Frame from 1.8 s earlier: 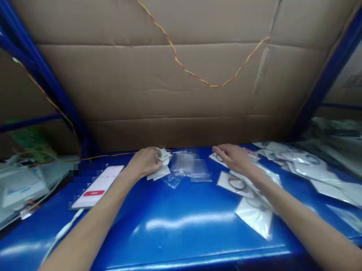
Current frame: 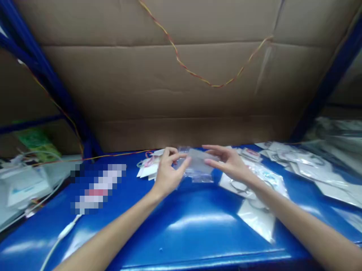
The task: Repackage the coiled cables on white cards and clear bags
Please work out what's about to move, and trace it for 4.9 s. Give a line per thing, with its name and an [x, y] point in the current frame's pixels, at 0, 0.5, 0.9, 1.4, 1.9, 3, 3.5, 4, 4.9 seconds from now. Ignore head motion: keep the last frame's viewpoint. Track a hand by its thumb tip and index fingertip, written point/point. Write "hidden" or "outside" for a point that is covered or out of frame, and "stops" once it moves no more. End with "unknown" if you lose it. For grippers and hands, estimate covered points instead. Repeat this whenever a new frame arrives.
white card with coiled cable: [201, 160] [195, 158] [197, 160] [203, 157] [198, 155] [166, 134] [162, 155] stops
clear plastic bag: [196, 160] [193, 158] [194, 160] [199, 157] [200, 155] [212, 138] [200, 150] [192, 160] [198, 164]
left hand: [190, 158]/[190, 158] [189, 160]/[187, 155] [194, 165]/[194, 160] [189, 154]/[197, 157] [188, 153]/[189, 157] [157, 138]/[155, 137] [160, 162]/[157, 163] [153, 155]/[153, 154] [194, 173]/[199, 170]
right hand: [206, 161]/[202, 149] [206, 162]/[201, 160] [206, 163]/[201, 161] [210, 156]/[208, 156] [212, 150]/[206, 155] [229, 135]/[224, 137] [212, 153]/[208, 154] [207, 166]/[203, 164] [224, 157]/[223, 153]

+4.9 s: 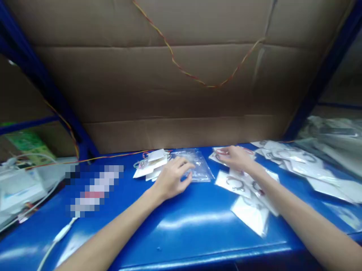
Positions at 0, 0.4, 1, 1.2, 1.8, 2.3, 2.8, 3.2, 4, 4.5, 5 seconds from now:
white card with red coiled cable: [229, 153] [219, 142] [200, 171] [200, 160] [199, 153] [199, 159] [194, 156] [157, 137] [162, 157] [154, 155] [154, 155]
clear plastic bag: [229, 153] [219, 142] [199, 171] [196, 161] [196, 153] [197, 159] [196, 156] [207, 142] [196, 167] stops
left hand: [191, 173]/[196, 170] [190, 170]/[195, 161] [183, 171]/[189, 175] [185, 167]/[183, 164] [182, 155]/[185, 154] [190, 163]/[196, 166] [184, 156]/[187, 158] [150, 138]/[153, 143] [172, 156]/[164, 163] [199, 185]/[189, 194] [177, 158]/[176, 156]
right hand: [221, 156]/[220, 153] [228, 137]/[222, 136] [203, 155]/[198, 151] [207, 150]/[204, 144] [211, 147]/[208, 147] [209, 150]/[205, 149] [207, 154]/[207, 155] [221, 140]/[219, 139] [210, 155]/[207, 154] [227, 157]/[226, 157] [227, 157]/[225, 148]

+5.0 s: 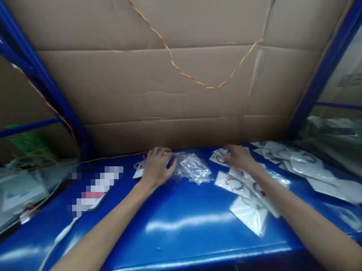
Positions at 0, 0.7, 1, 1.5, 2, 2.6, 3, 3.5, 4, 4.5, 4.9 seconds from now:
white card with gray coiled cable: [233, 155] [221, 141] [199, 162] [194, 152] [196, 154] [196, 157] [184, 151] [165, 149] [152, 160] [152, 162] [152, 164]
clear plastic bag: [233, 155] [222, 141] [199, 162] [193, 152] [194, 154] [195, 157] [206, 149] [211, 139] [189, 162] stops
left hand: [176, 159]/[175, 157] [184, 164]/[184, 150] [192, 175]/[202, 167] [186, 160]/[176, 165] [184, 158]/[182, 157] [187, 161]/[185, 155] [174, 149]/[174, 150] [163, 144]/[155, 141] [151, 147]/[150, 147] [151, 145]/[152, 146] [153, 152]/[154, 154]
right hand: [226, 157]/[224, 149] [229, 133]/[225, 134] [205, 150]/[201, 145] [205, 150]/[213, 163] [205, 151]/[217, 162] [205, 154]/[217, 164] [212, 144]/[215, 152] [221, 137]/[221, 144] [202, 165]/[201, 162] [219, 161]/[221, 161] [219, 154]/[219, 155]

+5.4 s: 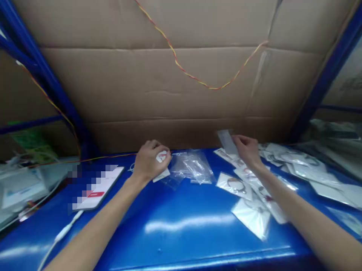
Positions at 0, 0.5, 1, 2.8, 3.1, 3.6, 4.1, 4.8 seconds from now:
white card with black coiled cable: [227, 142] [203, 166] [199, 164] hidden [163, 166] hidden hidden [152, 169]
clear plastic bag: [227, 141] [200, 162] [194, 163] [200, 169] [200, 173] stops
white card with coiled cable: hidden hidden hidden hidden [227, 154] [227, 155] [229, 140] [203, 175]
clear plastic bag: hidden hidden hidden hidden [227, 154] [227, 155] [229, 140] [201, 172]
left hand: [169, 152]/[169, 154] [190, 170]/[195, 153] [190, 170]/[193, 164] unknown
right hand: [232, 138]/[227, 141] [207, 156]/[208, 170] [205, 167]/[197, 163] [205, 173]/[201, 162] [227, 156]/[229, 151] [225, 156]/[231, 162] [236, 133]/[232, 141] [198, 177]/[192, 172]

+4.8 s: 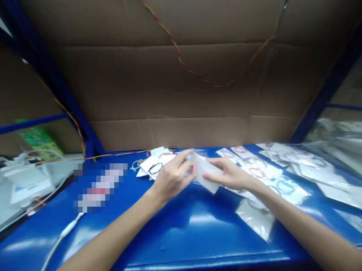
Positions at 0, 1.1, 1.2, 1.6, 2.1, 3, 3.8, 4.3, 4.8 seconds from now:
white card with coiled cable: [208, 174] [210, 159] [210, 159] [205, 156] [177, 142] [170, 162] [159, 162] stops
clear plastic bag: [205, 172] [203, 159] [203, 159] [203, 156] [211, 140] [202, 167] stops
white card with coiled cable: hidden hidden hidden hidden hidden [228, 153] [222, 142] [202, 175] [208, 164]
clear plastic bag: hidden hidden hidden hidden hidden [228, 153] [222, 142] [199, 173] [204, 163]
left hand: [193, 168]/[195, 168] [196, 164]/[196, 160] [195, 163]/[197, 160] [196, 161]/[195, 164] [175, 145]/[171, 144] [175, 171]/[173, 164] [181, 156]/[181, 150] [190, 169]/[189, 157] [183, 160]/[184, 159]
right hand: [203, 176]/[196, 171] [211, 165]/[204, 158] [210, 166]/[204, 157] [212, 157]/[209, 156] [226, 138]/[225, 138] [219, 152]/[218, 152] [230, 145]/[225, 140] [202, 176]/[194, 168] [209, 160]/[205, 156]

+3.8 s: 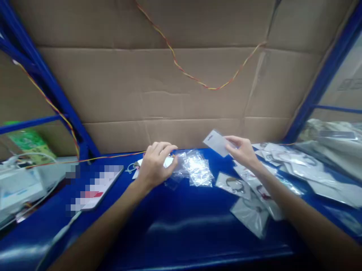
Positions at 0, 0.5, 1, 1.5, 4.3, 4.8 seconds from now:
white card with coiled cable: [217, 143] [197, 175] [203, 165] [202, 160] [166, 165] [152, 164]
clear plastic bag: [217, 143] [195, 174] [199, 164] [198, 160] [197, 165] [197, 165]
left hand: [176, 157]/[177, 151] [186, 170]/[184, 159] [179, 162]/[179, 160] [186, 164]/[190, 159] [176, 153]/[166, 153] [181, 167]/[182, 156]
right hand: [224, 146]/[220, 141] [196, 176]/[189, 169] [204, 161]/[200, 157] [206, 159]/[202, 158] unknown

